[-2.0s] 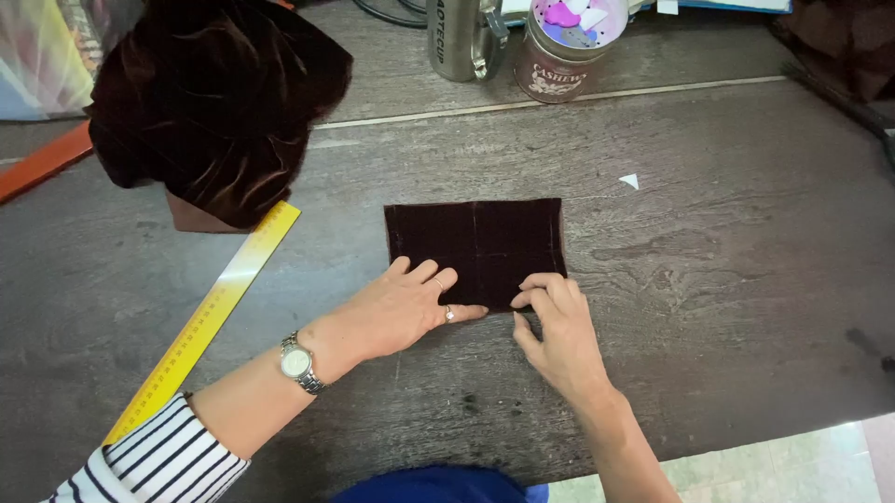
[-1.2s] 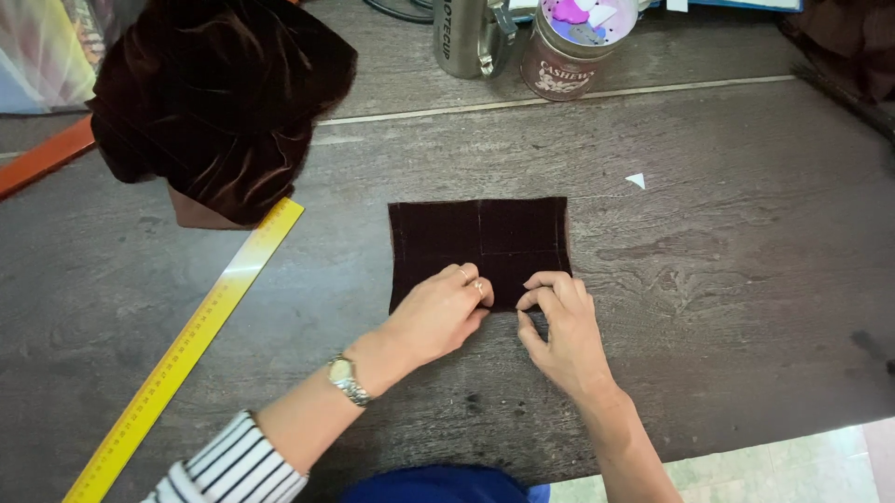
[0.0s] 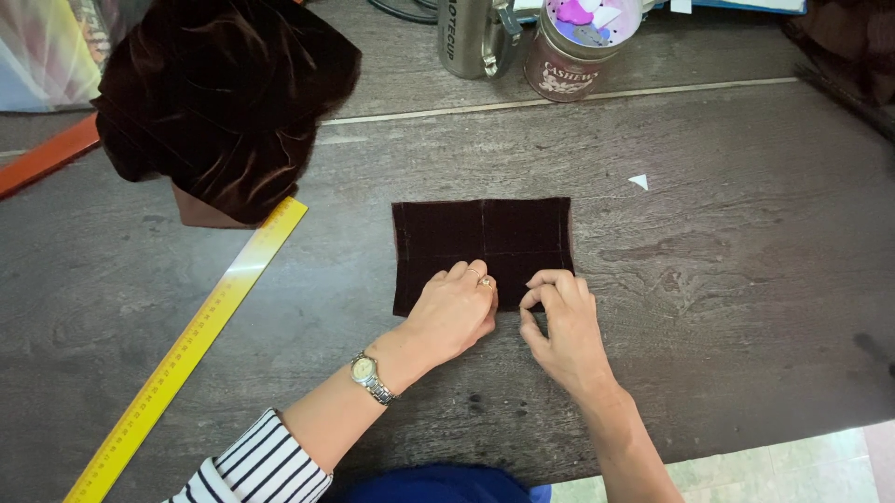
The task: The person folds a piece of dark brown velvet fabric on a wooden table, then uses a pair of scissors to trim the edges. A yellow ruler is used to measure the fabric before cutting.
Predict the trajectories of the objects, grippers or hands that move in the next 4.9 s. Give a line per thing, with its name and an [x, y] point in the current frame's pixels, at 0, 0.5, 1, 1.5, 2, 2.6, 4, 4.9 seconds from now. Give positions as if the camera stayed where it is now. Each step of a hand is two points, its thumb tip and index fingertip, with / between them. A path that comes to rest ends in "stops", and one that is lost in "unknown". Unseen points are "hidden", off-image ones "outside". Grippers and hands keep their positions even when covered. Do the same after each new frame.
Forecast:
left hand: [488, 317]/[481, 303] [488, 315]/[480, 306] [490, 312]/[482, 309] [489, 272]/[486, 216] [453, 257]/[449, 221] [433, 255]/[435, 222] [403, 214]/[388, 209] [410, 216]/[396, 213]
right hand: [528, 317]/[528, 310] [522, 314]/[526, 310] [541, 290]/[541, 292] [522, 244]/[525, 207] [465, 246]/[459, 212] [453, 250]/[446, 215] [440, 243]/[433, 213] [439, 244]/[432, 213]

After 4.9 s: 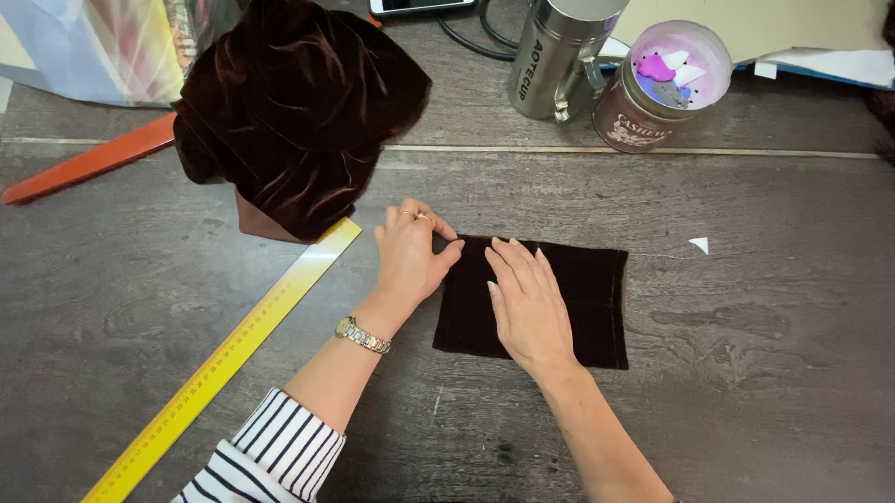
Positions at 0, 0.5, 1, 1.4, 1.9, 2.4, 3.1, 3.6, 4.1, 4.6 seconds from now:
left hand: [461, 248]/[448, 243] [454, 243]/[444, 239] [449, 237]/[442, 230] [472, 287]/[481, 255] [471, 287]/[489, 246] [511, 291]/[527, 251] [594, 311]/[595, 252] [608, 306]/[618, 266] [612, 306]/[624, 275] [609, 308]/[623, 275]
right hand: [491, 283]/[487, 251] [490, 284]/[486, 250] [489, 284]/[487, 251] [491, 284]/[487, 250] [501, 282]/[501, 252] [647, 266]/[643, 256] [630, 264]/[636, 250] [629, 263]/[633, 250] [632, 256]/[635, 249] [656, 248]/[648, 241]

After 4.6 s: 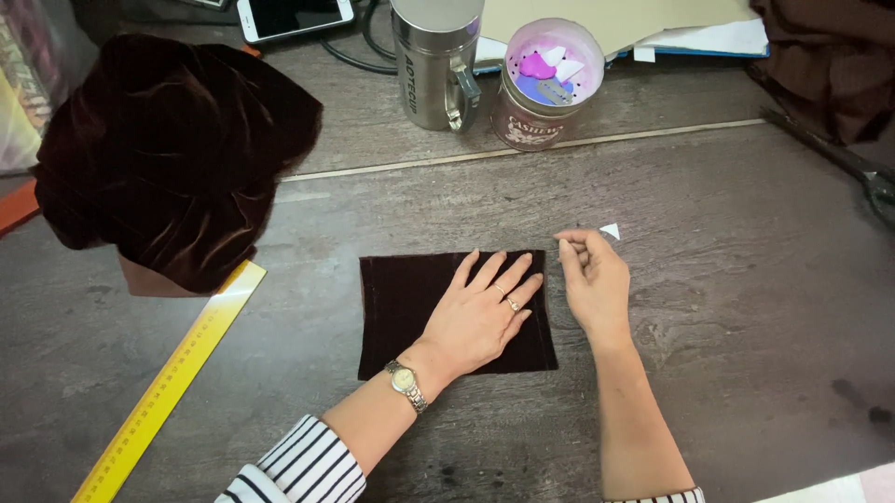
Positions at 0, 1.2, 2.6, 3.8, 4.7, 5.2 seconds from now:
left hand: [528, 314]/[538, 278] [339, 376]/[361, 373] [359, 388]/[362, 380] [365, 377]/[358, 369] [416, 357]/[421, 315] [367, 269]/[357, 264]
right hand: [567, 244]/[559, 239] [569, 348]/[562, 335] [394, 373]/[387, 368] [392, 374]/[387, 367] [509, 321]/[500, 316] [581, 287]/[576, 277]

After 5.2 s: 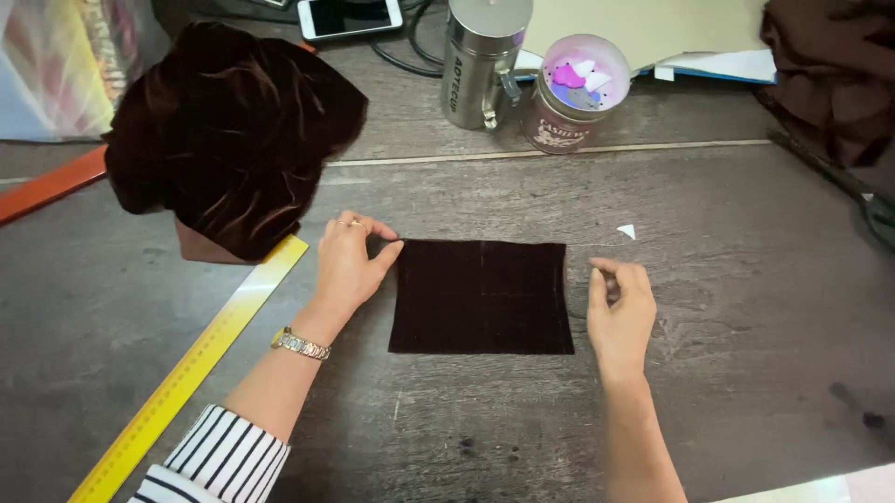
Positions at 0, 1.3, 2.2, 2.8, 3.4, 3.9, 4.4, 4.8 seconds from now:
right hand: [598, 274]/[594, 265] [564, 275]/[553, 264] [414, 250]/[409, 235] [419, 254]/[411, 243] [415, 255]/[411, 247] [417, 254]/[410, 247] [416, 250]/[414, 242] [420, 247]/[415, 236]

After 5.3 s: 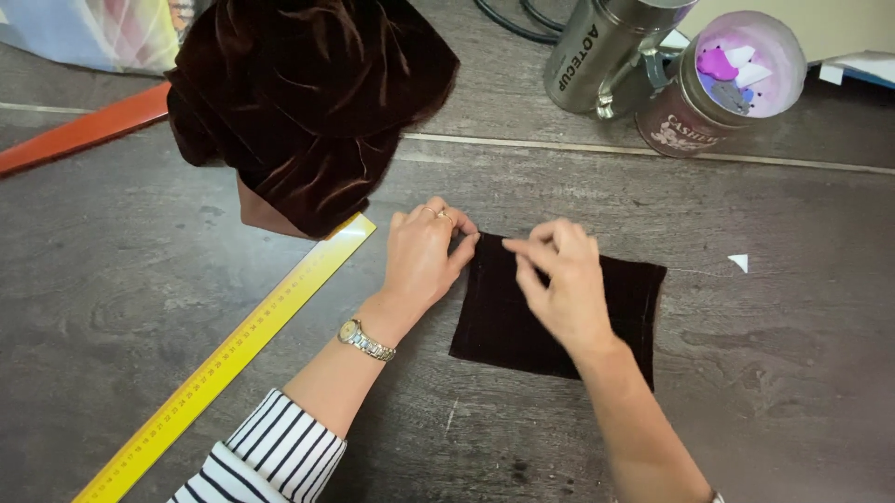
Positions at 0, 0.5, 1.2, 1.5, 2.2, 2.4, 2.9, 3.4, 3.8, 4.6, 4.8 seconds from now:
left hand: [474, 240]/[467, 237] [477, 242]/[469, 242] [476, 235]/[473, 231] [475, 226]/[477, 220] [505, 296]/[530, 257] [504, 293]/[530, 257] [530, 302]/[559, 264] [607, 327]/[623, 270] [648, 325]/[661, 285] stops
right hand: [519, 258]/[509, 251] [516, 268]/[502, 250] [531, 268]/[522, 250] [530, 268]/[524, 248] [560, 289]/[552, 267] [578, 292]/[572, 271] [651, 299]/[648, 280] [671, 302]/[665, 288] [672, 281]/[683, 279] [671, 267]/[680, 270] [671, 269]/[679, 270]

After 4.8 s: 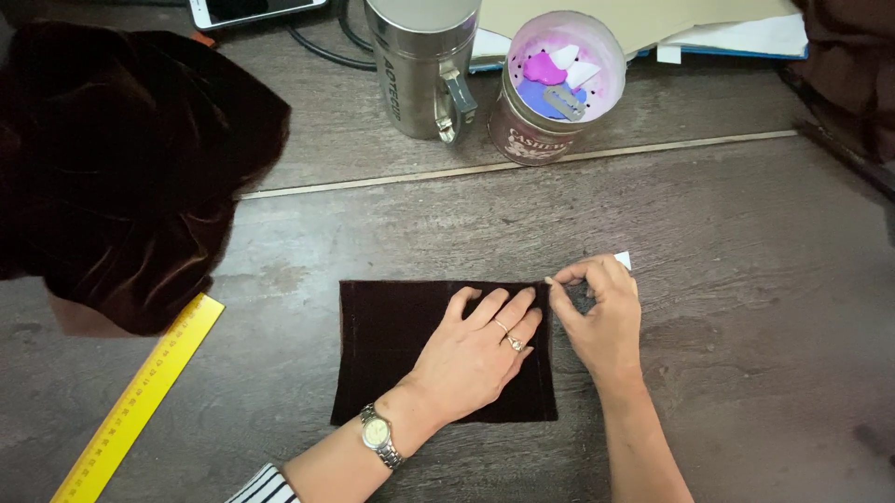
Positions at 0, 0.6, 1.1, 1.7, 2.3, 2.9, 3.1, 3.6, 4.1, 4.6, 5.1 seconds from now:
left hand: [528, 349]/[538, 312] [526, 349]/[540, 307] [519, 365]/[525, 309] [448, 382]/[439, 305] [344, 327]/[339, 275] [343, 287]/[334, 278] [351, 290]/[340, 279] [350, 291]/[343, 285] [350, 285]/[340, 283] [342, 276]/[333, 269] [336, 431]/[329, 418]

